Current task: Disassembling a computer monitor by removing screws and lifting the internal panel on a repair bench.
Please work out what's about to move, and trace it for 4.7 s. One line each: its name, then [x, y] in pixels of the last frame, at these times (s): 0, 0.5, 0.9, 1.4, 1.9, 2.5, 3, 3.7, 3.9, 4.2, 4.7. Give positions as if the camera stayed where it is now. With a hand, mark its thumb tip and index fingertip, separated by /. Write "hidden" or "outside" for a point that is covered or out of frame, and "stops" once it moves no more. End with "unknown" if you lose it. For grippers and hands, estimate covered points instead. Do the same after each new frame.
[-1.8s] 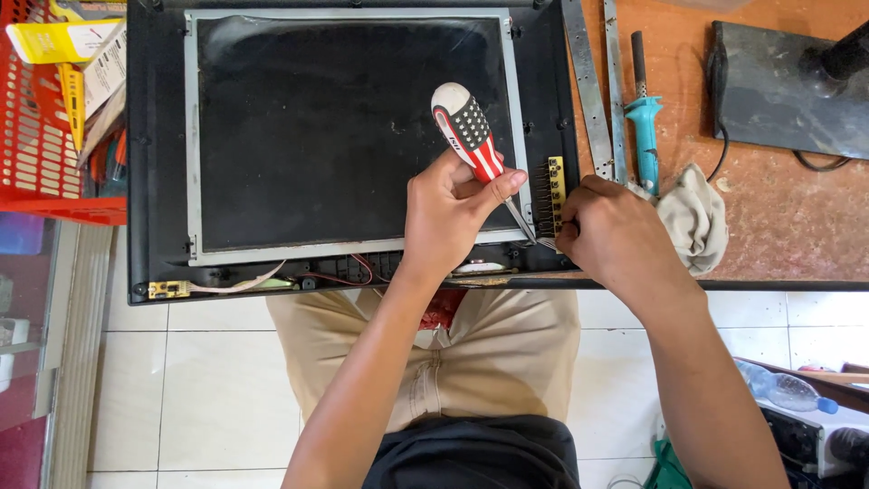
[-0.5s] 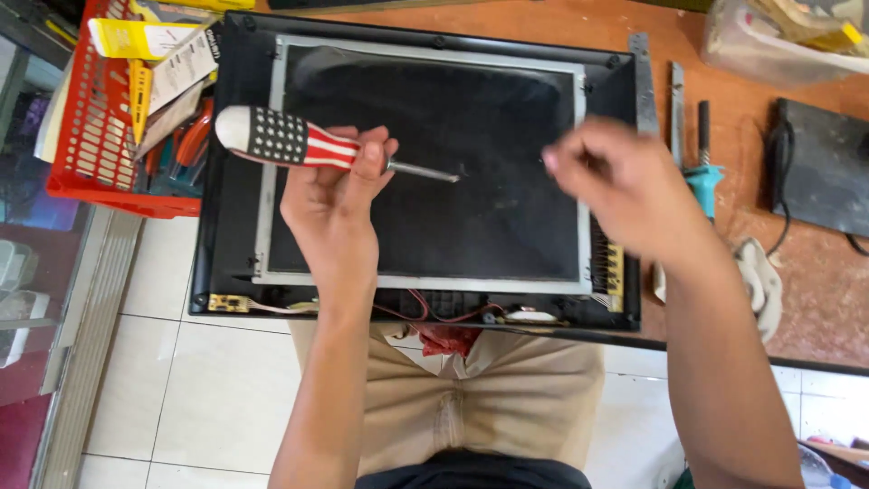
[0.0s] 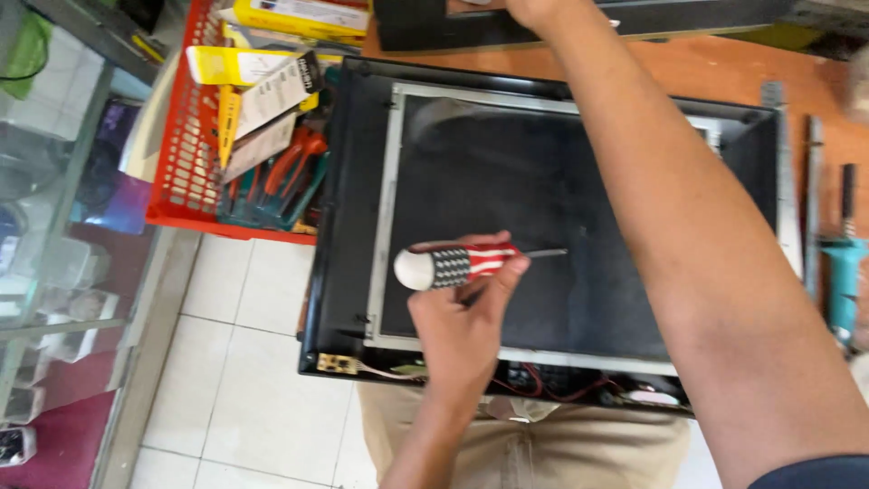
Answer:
stars-and-stripes screwdriver: [478, 262] [482, 289] [643, 357] outside outside outside outside outside outside outside outside
left hand: [529, 263]/[497, 248] [527, 285]/[515, 275] [719, 375]/[700, 356] outside/[866, 304] [733, 316]/[747, 299] [720, 309]/[741, 296] [718, 310]/[733, 300] [722, 308]/[741, 297] [725, 308]/[740, 299] [724, 309]/[744, 299] [725, 309]/[736, 299]

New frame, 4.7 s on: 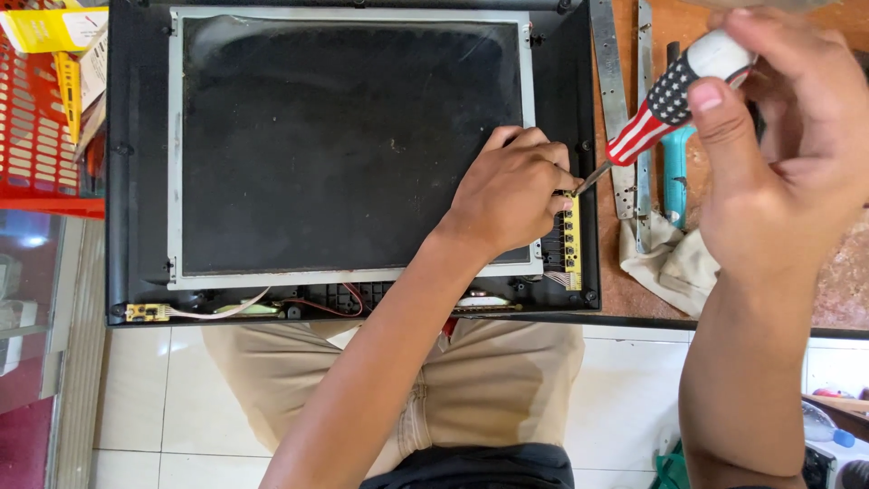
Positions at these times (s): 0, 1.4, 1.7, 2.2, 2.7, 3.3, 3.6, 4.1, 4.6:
stars-and-stripes screwdriver: [665, 109] [655, 138] [662, 137] [676, 130] [678, 118] [671, 112] [722, 116] [771, 144] [790, 178]
left hand: [562, 199]/[572, 188] [563, 199]/[569, 193] [562, 202]/[562, 192] [563, 198]/[575, 188] [559, 199]/[571, 189] [562, 199]/[569, 189] [564, 205]/[579, 185] [547, 189]/[560, 202] [569, 193]/[586, 211]
right hand: [703, 79]/[738, 25] [670, 137]/[708, 80] [656, 131]/[725, 68] [705, 130]/[745, 70] [690, 104]/[746, 50] [657, 104]/[735, 38] [771, 114]/[855, 28] [830, 153]/outside [848, 196]/[864, 136]

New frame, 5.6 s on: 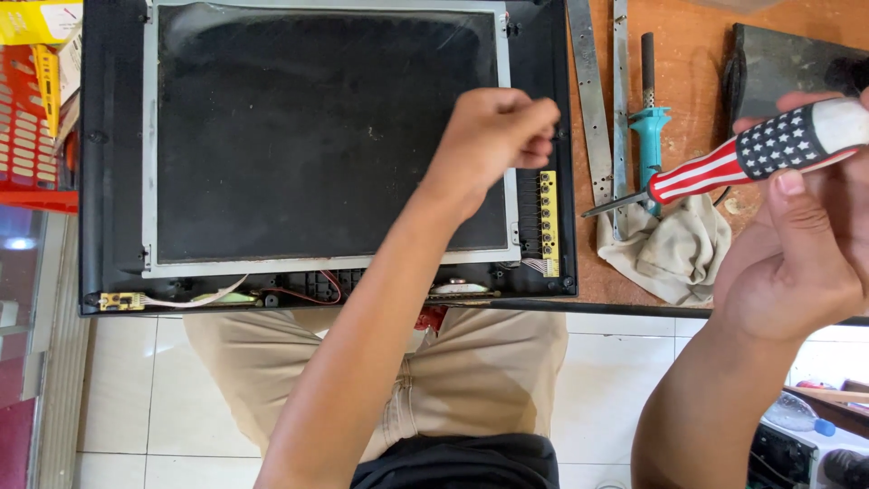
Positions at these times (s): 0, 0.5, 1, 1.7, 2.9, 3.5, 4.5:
stars-and-stripes screwdriver: [739, 160] [723, 153] [723, 158] [763, 242] [551, 226] [553, 229] [628, 171]
left hand: [554, 115]/[553, 137] [499, 87]/[489, 107] [566, 182]/[540, 171] [372, 162]/[362, 180] [150, 224]/[162, 247] [151, 220]/[148, 259] outside
right hand: [792, 175]/[836, 103] [775, 167]/[790, 115] [777, 176]/[790, 123] [851, 219]/[808, 188] [501, 183]/[524, 177] [495, 195]/[512, 195] [603, 161]/[614, 163]

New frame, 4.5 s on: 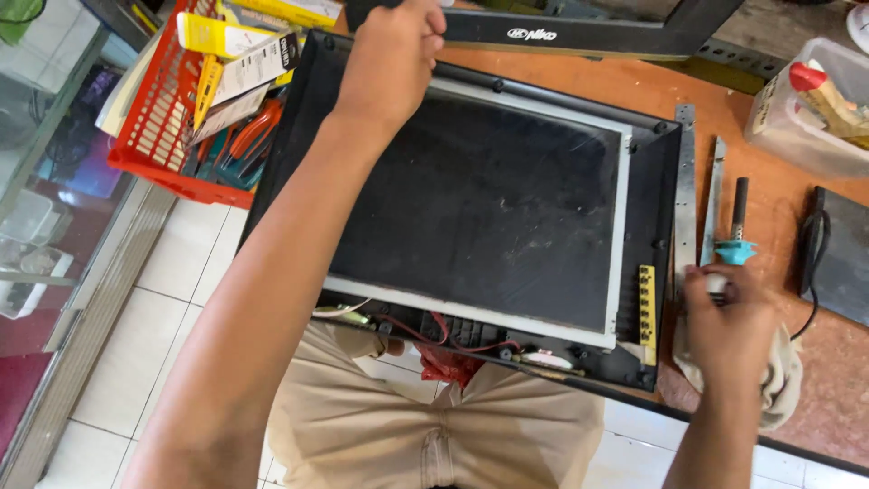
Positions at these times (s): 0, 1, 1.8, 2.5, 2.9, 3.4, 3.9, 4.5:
stars-and-stripes screwdriver: [716, 285] [700, 303] [699, 314] [652, 404] [674, 205] [580, 228] [619, 345] [629, 464]
black plastic monitor casing: [464, 211] [473, 224] [472, 220] [461, 254] [458, 261] [438, 311] [451, 338] [508, 291]
metal-framed LCD panel: [472, 209] [472, 209] [476, 210] [466, 245] [466, 248] [440, 298] [458, 321] [514, 275]
left hand: [430, 37]/[439, 33] [454, 25]/[484, 6] [276, 243]/[245, 227] [318, 331]/[300, 314] [382, 350]/[380, 347] [298, 359]/[299, 386] [300, 299]/[305, 258] [423, 149]/[430, 159]
right hand: [693, 271]/[702, 275] [684, 277]/[695, 292] [669, 296]/[685, 261] [617, 396]/[632, 371] [626, 195]/[660, 173] [550, 228]/[555, 229] [591, 339]/[625, 377] [609, 370]/[608, 402]

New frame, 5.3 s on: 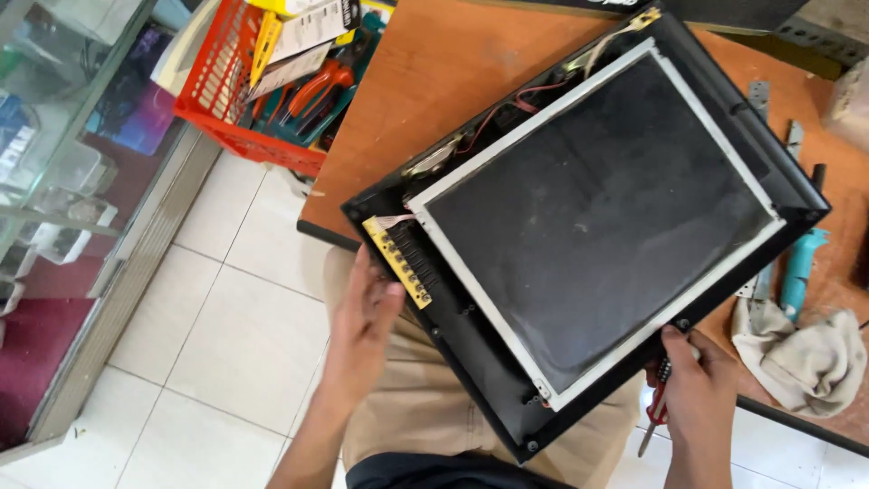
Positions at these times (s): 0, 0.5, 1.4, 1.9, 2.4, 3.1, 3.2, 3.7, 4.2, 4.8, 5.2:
stars-and-stripes screwdriver: [660, 394] [659, 355] [585, 316] [601, 323] [584, 325] [622, 334] [627, 340] [638, 346] [779, 425] [557, 320] [527, 287]
black plastic monitor casing: [587, 228] [590, 198] [588, 181] stops
metal-framed LCD panel: [595, 220] [596, 196] [596, 187] [614, 175] [609, 174] [620, 177] [620, 179] [614, 185] [596, 193] stops
left hand: [389, 278]/[380, 237] [391, 192]/[378, 148] [474, 263]/[488, 264] [474, 258]/[469, 253] [438, 275]/[406, 247] [457, 256]/[475, 238] [457, 252]/[479, 243] [462, 250]/[461, 254] [482, 261]/[487, 258] [448, 240]/[458, 235] [461, 264]/[477, 254]
right hand: [669, 327]/[655, 352] [624, 325]/[635, 359] [545, 327]/[560, 285] [583, 289]/[568, 284] [561, 296]/[554, 288] [580, 296]/[596, 291] [584, 299]/[599, 296] [593, 322]/[607, 310] [833, 447]/[820, 425] [585, 288]/[594, 308] [534, 253]/[543, 276]

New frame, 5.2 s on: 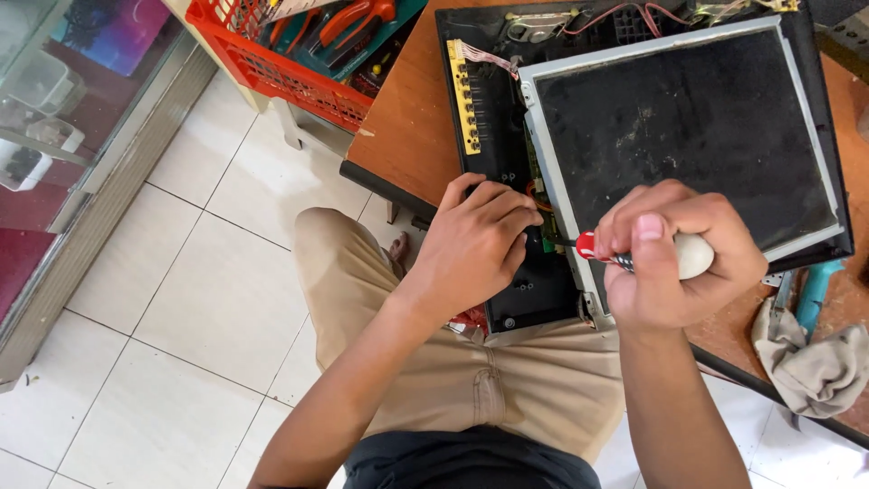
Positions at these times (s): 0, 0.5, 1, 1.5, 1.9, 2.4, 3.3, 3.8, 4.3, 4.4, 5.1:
stars-and-stripes screwdriver: [631, 254] [611, 248] [626, 254] [626, 265] [629, 250] [631, 240] [627, 225] [633, 242] [623, 223] [628, 220] [621, 225]
left hand: [520, 229]/[537, 221] [525, 232]/[543, 227] [513, 233]/[548, 213] [517, 226]/[549, 197] [517, 223]/[546, 190] [518, 223]/[548, 190] [517, 226]/[549, 193] [606, 259]/[609, 239] [616, 257]/[625, 198] [624, 244]/[598, 208] [600, 244]/[606, 208]
right hand: [651, 218]/[648, 245] [563, 218]/[575, 254] [598, 217]/[599, 247] [618, 247]/[622, 276] [640, 224]/[635, 244] [660, 198]/[652, 230] [609, 240]/[642, 198] [651, 275]/[621, 210] [635, 240]/[667, 195] [637, 229]/[675, 193] [622, 248]/[662, 206]

